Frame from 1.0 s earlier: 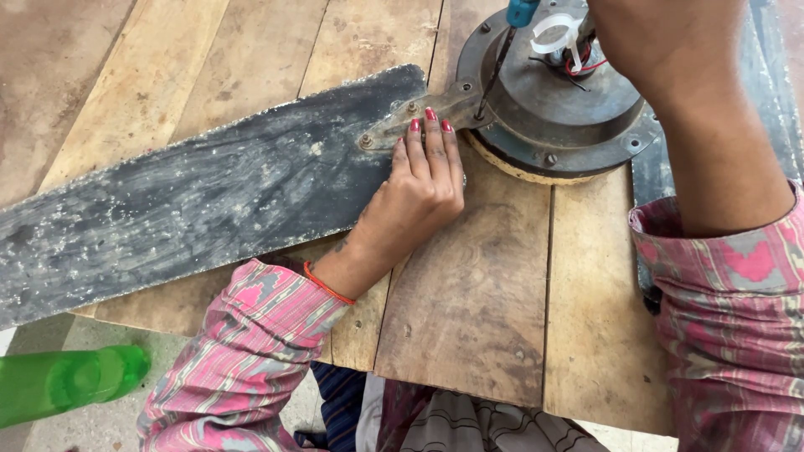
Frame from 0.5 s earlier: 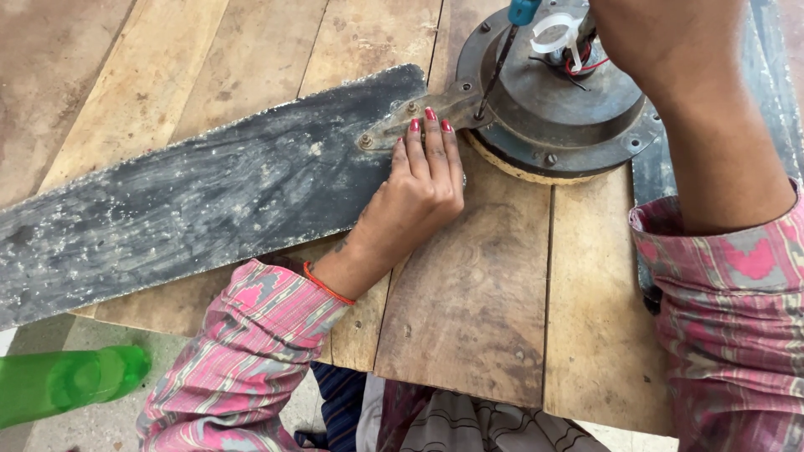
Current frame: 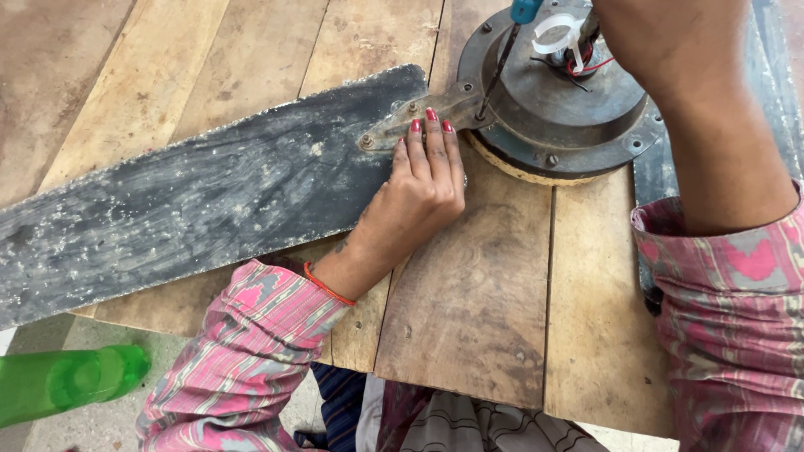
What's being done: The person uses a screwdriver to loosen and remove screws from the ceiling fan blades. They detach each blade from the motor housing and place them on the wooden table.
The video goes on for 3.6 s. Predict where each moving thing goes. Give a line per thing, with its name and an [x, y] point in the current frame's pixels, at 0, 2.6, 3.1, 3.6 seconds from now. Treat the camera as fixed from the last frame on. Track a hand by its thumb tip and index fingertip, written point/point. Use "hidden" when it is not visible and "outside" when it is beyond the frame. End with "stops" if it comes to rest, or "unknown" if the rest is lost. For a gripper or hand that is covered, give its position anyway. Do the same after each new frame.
blue-handled screwdriver: hidden [509, 32] [497, 36] [483, 41]

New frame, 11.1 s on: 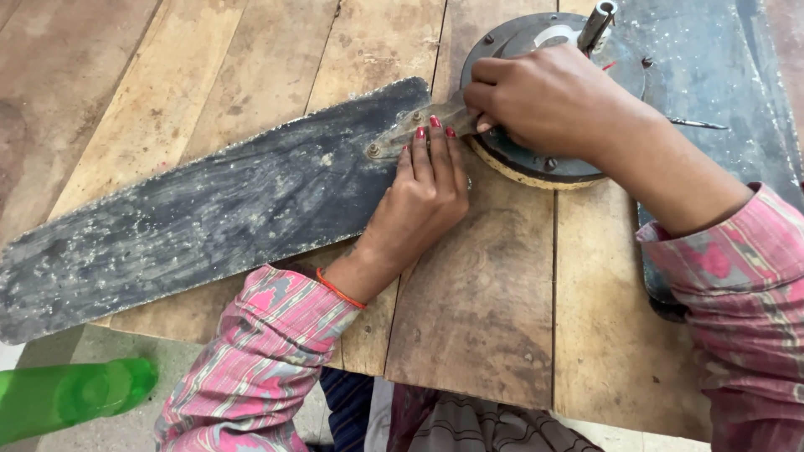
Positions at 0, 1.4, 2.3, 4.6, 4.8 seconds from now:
blue-handled screwdriver: [685, 122] [685, 122] hidden [641, 316] [741, 235]
dark grey fan blade: [224, 211] [224, 211] [224, 211] [578, 64] [613, 37]
left hand: [441, 165]/[445, 129] [445, 167]/[445, 131] [447, 165]/[447, 128] outside outside
right hand: [484, 114]/[487, 93] [481, 114]/[479, 97] [478, 124]/[493, 94] [592, 153]/[603, 99] [669, 109]/[675, 64]

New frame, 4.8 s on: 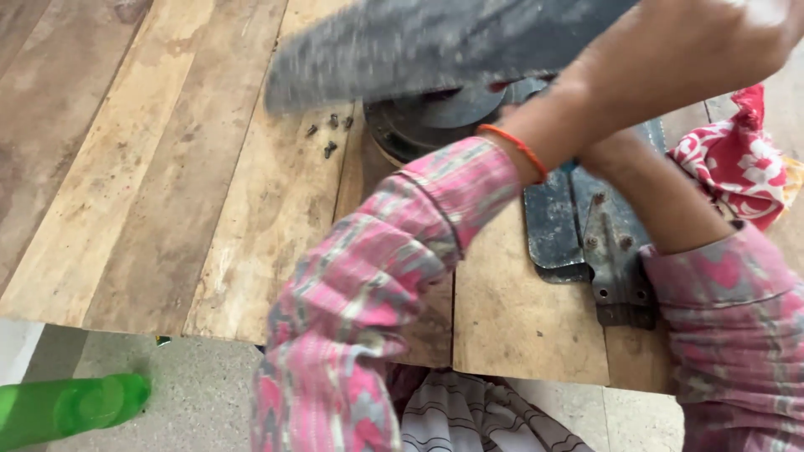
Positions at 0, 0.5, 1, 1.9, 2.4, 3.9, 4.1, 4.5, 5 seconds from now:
blue-handled screwdriver: [570, 178] [735, 196] [751, 196] [676, 101] [568, 119] hidden hidden hidden hidden
dark grey fan blade: [465, 44] [642, 49] [654, 76] [604, 96] [599, 102] [335, 91] [286, 96] [187, 113] [173, 111]
round fan motor housing: [440, 110] [440, 110] [440, 110] [440, 110] [440, 110] [440, 110] [440, 110] [467, 119] [494, 115]
left hand: [752, 15]/[746, 16] [678, 167]/[739, 161] [615, 158]/[691, 158] [651, 177]/[653, 91] [541, 148]/[543, 127] [227, 21]/[263, 24] [190, 48]/[225, 48] [150, 98]/[177, 91] [139, 99]/[165, 89]
right hand: [528, 99]/[535, 69] [699, 62]/[685, 47] [728, 96]/[733, 77] [702, 6]/outside [617, 107]/[673, 78] unknown

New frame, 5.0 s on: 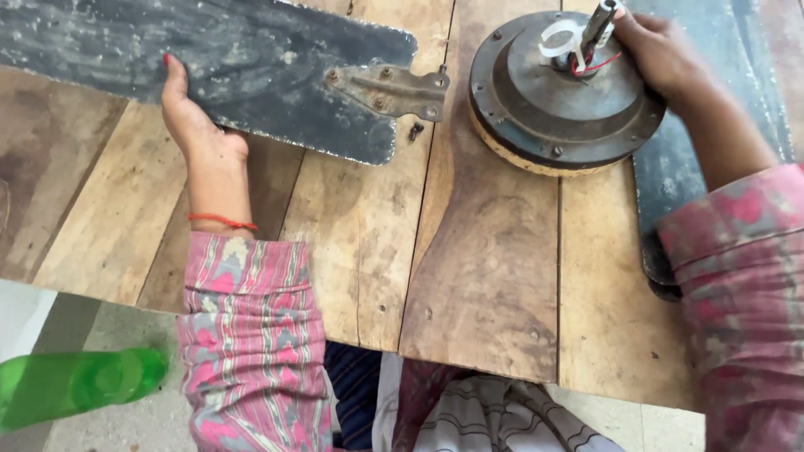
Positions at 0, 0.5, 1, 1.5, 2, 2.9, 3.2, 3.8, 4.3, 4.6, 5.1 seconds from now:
dark grey fan blade: [201, 63] [231, 55] [242, 53] [236, 53] [240, 52] [224, 40] [227, 38] [203, 34] [190, 23] [190, 30] [202, 40]
left hand: [165, 48]/[193, 36] [210, 42]/[238, 37] [239, 42]/[262, 49] [245, 44]/[267, 51] [239, 43]/[258, 43] [222, 37]/[238, 37] [222, 38]/[231, 42] [221, 37]/[215, 31] [216, 35]/[213, 30] [221, 40]/[214, 29] [218, 37]/[213, 36]
right hand: [620, 13]/[617, 25] [643, 37]/[627, 41] [650, 70]/[678, 41] [449, 156]/[418, 122] [460, 164]/[444, 151] [509, 35]/[495, 30] [506, 35]/[494, 26] [495, 32]/[495, 34] [492, 30]/[493, 33] [490, 44]/[500, 35] [491, 34]/[499, 29]

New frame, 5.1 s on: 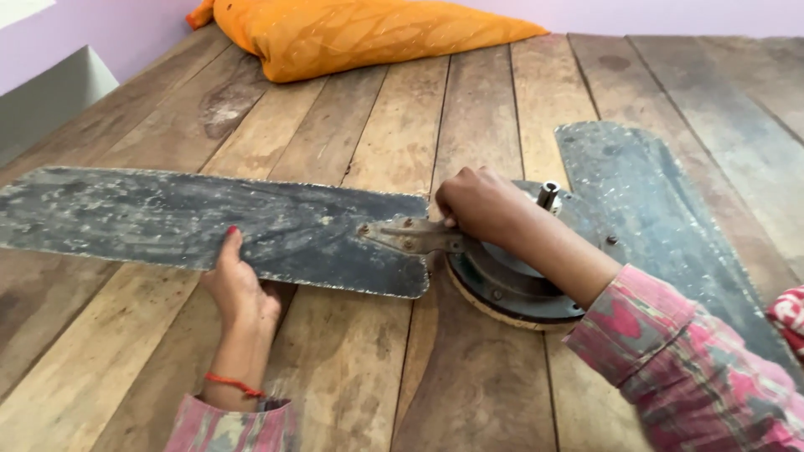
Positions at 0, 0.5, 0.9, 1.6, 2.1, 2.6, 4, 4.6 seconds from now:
right hand: [448, 219]/[453, 216] [438, 227]/[462, 215] [429, 230]/[458, 218] [457, 216]/[454, 206] [468, 216]/[454, 212] [468, 216]/[457, 214] [450, 219]/[461, 210] [437, 223]/[458, 208]

